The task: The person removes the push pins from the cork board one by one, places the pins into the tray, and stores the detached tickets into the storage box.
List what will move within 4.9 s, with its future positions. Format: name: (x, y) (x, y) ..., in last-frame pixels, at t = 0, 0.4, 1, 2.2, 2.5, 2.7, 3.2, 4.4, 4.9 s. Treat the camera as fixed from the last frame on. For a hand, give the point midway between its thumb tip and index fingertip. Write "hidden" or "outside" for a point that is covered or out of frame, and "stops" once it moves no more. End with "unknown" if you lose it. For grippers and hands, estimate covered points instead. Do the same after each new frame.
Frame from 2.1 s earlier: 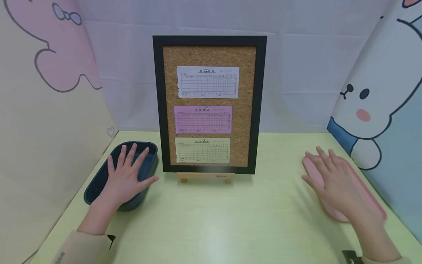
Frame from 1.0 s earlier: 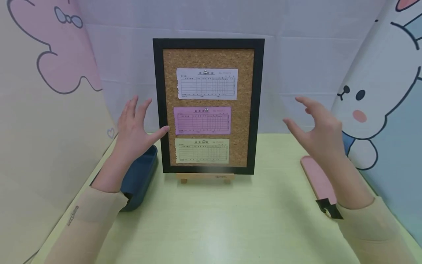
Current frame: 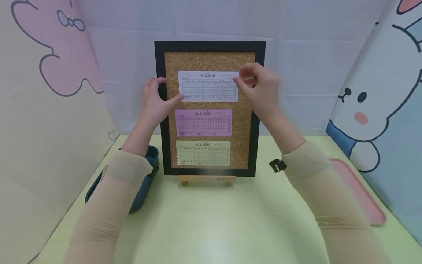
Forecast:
left hand: (173, 87) (177, 81) (181, 83) (178, 86) stops
right hand: (236, 73) (219, 72) (208, 74) stops

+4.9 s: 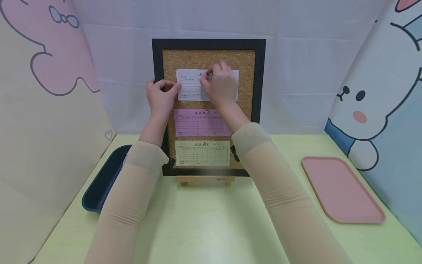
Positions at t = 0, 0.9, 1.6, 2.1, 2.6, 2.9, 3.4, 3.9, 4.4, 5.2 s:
white paper ticket: (200, 87) (202, 87) (202, 86) (205, 84) (199, 85) (198, 87) (198, 95) (194, 111) (177, 126) (151, 149)
small metal push pin: hidden hidden hidden (214, 74) (227, 77) (234, 75) (254, 82) (275, 102) (297, 120) (319, 141)
left hand: (176, 84) (177, 85) (177, 84) (175, 82) (168, 83) (168, 84) (164, 90) (159, 101) (143, 113) (122, 127)
right hand: (206, 73) (205, 73) (206, 73) (215, 75) (226, 77) (236, 75) (256, 82) (278, 101) (299, 120) (322, 142)

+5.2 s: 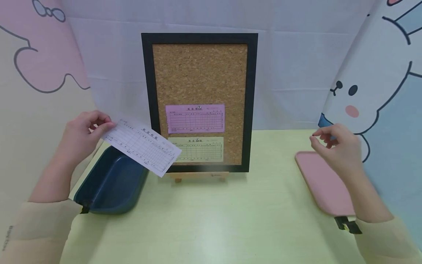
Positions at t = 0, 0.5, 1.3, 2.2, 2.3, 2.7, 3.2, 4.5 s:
white paper ticket: (142, 146) (127, 155) (109, 169) (116, 178) (119, 178) stops
small metal push pin: (311, 136) (320, 149) (328, 164) (322, 176) (322, 175) (320, 174) (319, 176) hidden
left hand: (111, 125) (104, 131) (103, 138) (119, 153) (121, 153) (125, 156) (126, 157) (128, 141)
right hand: (314, 137) (322, 149) (329, 165) (322, 176) (322, 176) (318, 176) (319, 176) (323, 171)

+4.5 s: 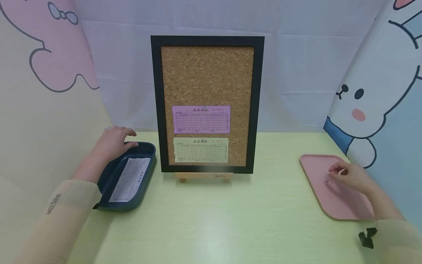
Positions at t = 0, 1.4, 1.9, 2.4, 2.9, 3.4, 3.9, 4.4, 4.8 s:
left hand: (135, 140) (159, 126) (164, 120) (169, 117) (171, 113) (174, 112) (178, 113) (179, 114) (178, 117)
right hand: (328, 174) (292, 143) (265, 134) (237, 127) (220, 118) (209, 115) (206, 112) stops

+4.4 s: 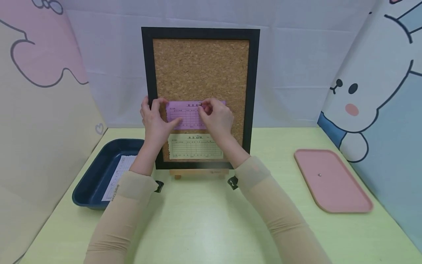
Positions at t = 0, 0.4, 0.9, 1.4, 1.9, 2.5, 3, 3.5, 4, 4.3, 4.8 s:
left hand: (173, 110) (172, 114) (172, 118) (172, 119) (173, 119) (168, 116) stops

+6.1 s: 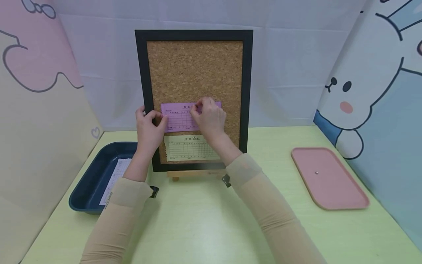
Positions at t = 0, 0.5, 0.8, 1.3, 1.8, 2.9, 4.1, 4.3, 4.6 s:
small metal push pin: hidden hidden hidden hidden hidden (197, 107) (227, 108) (236, 106) (251, 105)
left hand: (164, 118) (164, 119) (164, 118) (164, 118) (164, 118) (164, 118) (154, 118) stops
right hand: (195, 106) (196, 106) (195, 106) (195, 106) (195, 106) (197, 108) (229, 106) (238, 106) (253, 105)

